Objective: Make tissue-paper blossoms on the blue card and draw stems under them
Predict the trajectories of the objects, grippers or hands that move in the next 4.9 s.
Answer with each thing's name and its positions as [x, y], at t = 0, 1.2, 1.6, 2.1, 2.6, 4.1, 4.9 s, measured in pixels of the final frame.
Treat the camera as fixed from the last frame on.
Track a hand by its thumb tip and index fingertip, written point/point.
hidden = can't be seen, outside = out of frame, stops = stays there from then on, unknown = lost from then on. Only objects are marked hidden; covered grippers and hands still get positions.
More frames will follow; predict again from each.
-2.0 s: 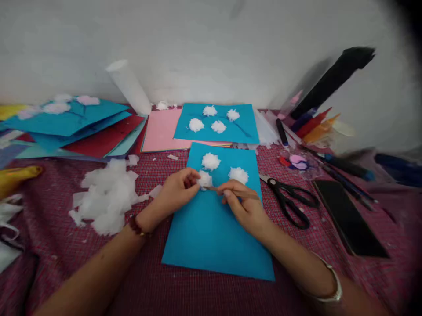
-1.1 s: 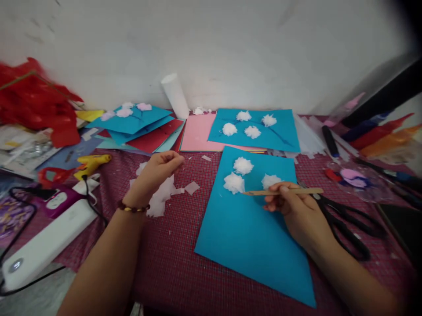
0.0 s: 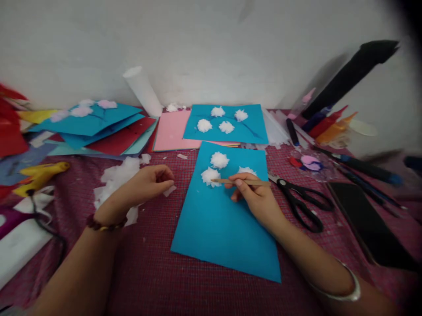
wooden craft stick: [243, 182] [241, 193] [245, 190] [245, 198] [234, 204] [247, 181] [247, 185]
small white tissue piece: [169, 190] [173, 187] [174, 188] [177, 186] [217, 214] [199, 193] [212, 185]
left hand: [174, 184]/[174, 184] [166, 197]/[172, 200] [172, 187]/[171, 193] [178, 186]/[171, 194] [215, 219]/[214, 222] [198, 189]/[198, 195] [206, 181]/[207, 185]
right hand: [237, 180]/[232, 180] [234, 191]/[228, 192] [240, 189]/[230, 188] [234, 197]/[224, 196] [222, 209]/[227, 206] [241, 177]/[231, 180] [241, 181]/[230, 186]

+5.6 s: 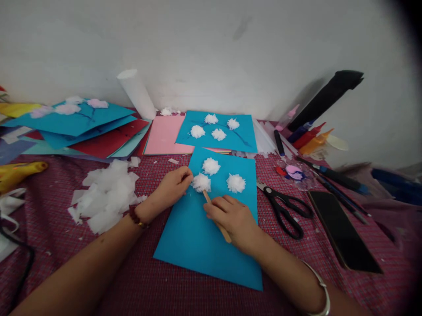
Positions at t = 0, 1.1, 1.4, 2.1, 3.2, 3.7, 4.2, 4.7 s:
wooden craft stick: [217, 216] [235, 196] [233, 196] [230, 192] [229, 199] [220, 207] [231, 207] [232, 203]
small white tissue piece: hidden hidden hidden [180, 176] [199, 192] [197, 190] hidden hidden
left hand: [194, 178]/[192, 183] [127, 151]/[127, 149] [140, 160]/[137, 160] [179, 174]/[175, 172] [194, 187]/[195, 185] [189, 182]/[193, 182] [166, 170]/[169, 174] [136, 159]/[135, 165]
right hand: [210, 215]/[204, 213] [228, 190]/[220, 199] [227, 191]/[220, 200] [224, 189]/[215, 191] [220, 197]/[211, 198] [213, 205]/[203, 205] [221, 205]/[213, 202] [224, 201]/[214, 203]

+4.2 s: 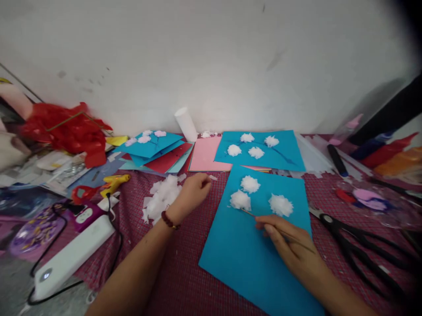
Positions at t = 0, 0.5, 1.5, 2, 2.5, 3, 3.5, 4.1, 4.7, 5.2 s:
wooden craft stick: [278, 231] [279, 227] [295, 219] [277, 214] [277, 211] [294, 213] [281, 217] [270, 231] [292, 215] [288, 218]
small white tissue piece: hidden hidden [231, 192] [224, 193] [241, 212] [246, 221] [246, 213] hidden hidden hidden
left hand: [208, 185]/[211, 189] [185, 174]/[183, 179] [238, 196]/[227, 197] [225, 191]/[224, 193] [240, 212]/[237, 214] [246, 214]/[245, 217] [243, 205]/[243, 211] [238, 195]/[235, 196] [200, 180]/[201, 183] [177, 192]/[184, 190]
right hand: [265, 227]/[256, 221] [269, 223]/[257, 224] [281, 213]/[269, 212] [265, 211]/[255, 210] [267, 208]/[257, 205] [281, 207]/[272, 206] [270, 215]/[260, 213] [260, 224]/[248, 223] [278, 209]/[271, 212] [274, 212]/[266, 215]

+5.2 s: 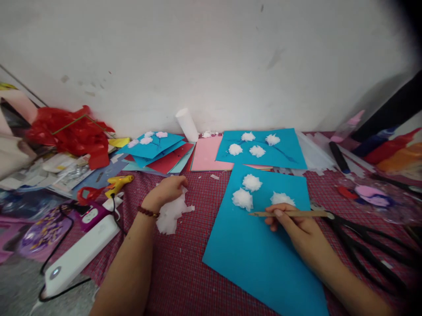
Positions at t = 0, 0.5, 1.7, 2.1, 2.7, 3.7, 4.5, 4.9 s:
wooden craft stick: [289, 214] [282, 215] [277, 214] [275, 212] [274, 212] [262, 227] [257, 239] [265, 240]
small white tissue piece: hidden [184, 187] [229, 216] [232, 216] [236, 218] [241, 207] hidden hidden
left hand: [179, 191]/[186, 189] [185, 182]/[184, 185] [230, 211]/[235, 214] [228, 209]/[229, 212] [231, 213]/[230, 214] [236, 204]/[234, 206] [228, 199]/[233, 200] [234, 204]/[234, 203]
right hand: [275, 209]/[268, 212] [272, 211]/[264, 213] [266, 212]/[255, 208] [266, 212]/[256, 207] [266, 212]/[256, 207] [260, 229]/[249, 223] [253, 236]/[245, 224] [257, 237]/[248, 231]

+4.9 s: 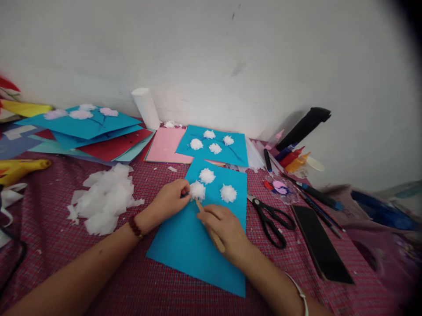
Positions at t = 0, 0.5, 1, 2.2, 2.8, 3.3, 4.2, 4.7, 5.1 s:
wooden craft stick: [210, 226] [218, 211] [220, 203] [226, 207] [224, 209] [224, 207] [222, 201] [219, 203] [212, 214]
white tissue square: hidden hidden hidden hidden hidden hidden [184, 203] [183, 206] [166, 223]
left hand: [188, 196]/[188, 195] [185, 187]/[186, 189] [185, 189]/[186, 192] [130, 193]/[134, 192] [105, 237]/[109, 230] [131, 213]/[129, 216] [185, 196]/[183, 195] [185, 195]/[183, 199] [180, 190]/[185, 190]
right hand: [204, 224]/[197, 220] [211, 210]/[203, 209] [212, 201]/[205, 198] [214, 206]/[208, 208] [213, 207]/[207, 209] [214, 206]/[209, 207] [214, 198]/[206, 197] [211, 202]/[203, 201] [203, 212]/[193, 213]

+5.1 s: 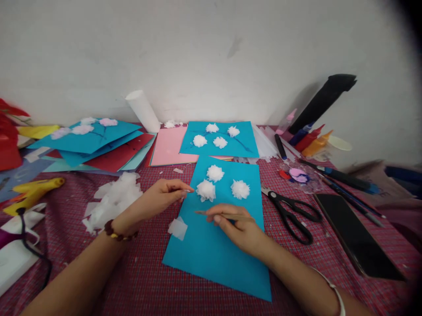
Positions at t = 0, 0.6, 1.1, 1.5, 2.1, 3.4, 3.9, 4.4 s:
wooden craft stick: [225, 215] [233, 200] [233, 201] [232, 206] [231, 206] [224, 230] [238, 209] [238, 206]
small white tissue piece: [185, 194] [204, 197] [204, 195] [204, 198] hidden hidden hidden hidden
left hand: [187, 193]/[193, 192] [198, 198]/[201, 200] [199, 199]/[203, 190] [199, 196]/[202, 190] [197, 196]/[203, 190] [193, 196]/[200, 191] [173, 226]/[179, 223] [174, 227]/[169, 226]
right hand: [215, 215]/[204, 217] [224, 199]/[216, 198] [225, 200]/[216, 197] [221, 207]/[213, 205] [221, 204]/[214, 202] [219, 227]/[208, 219] [227, 206]/[220, 210] [229, 203]/[221, 208]

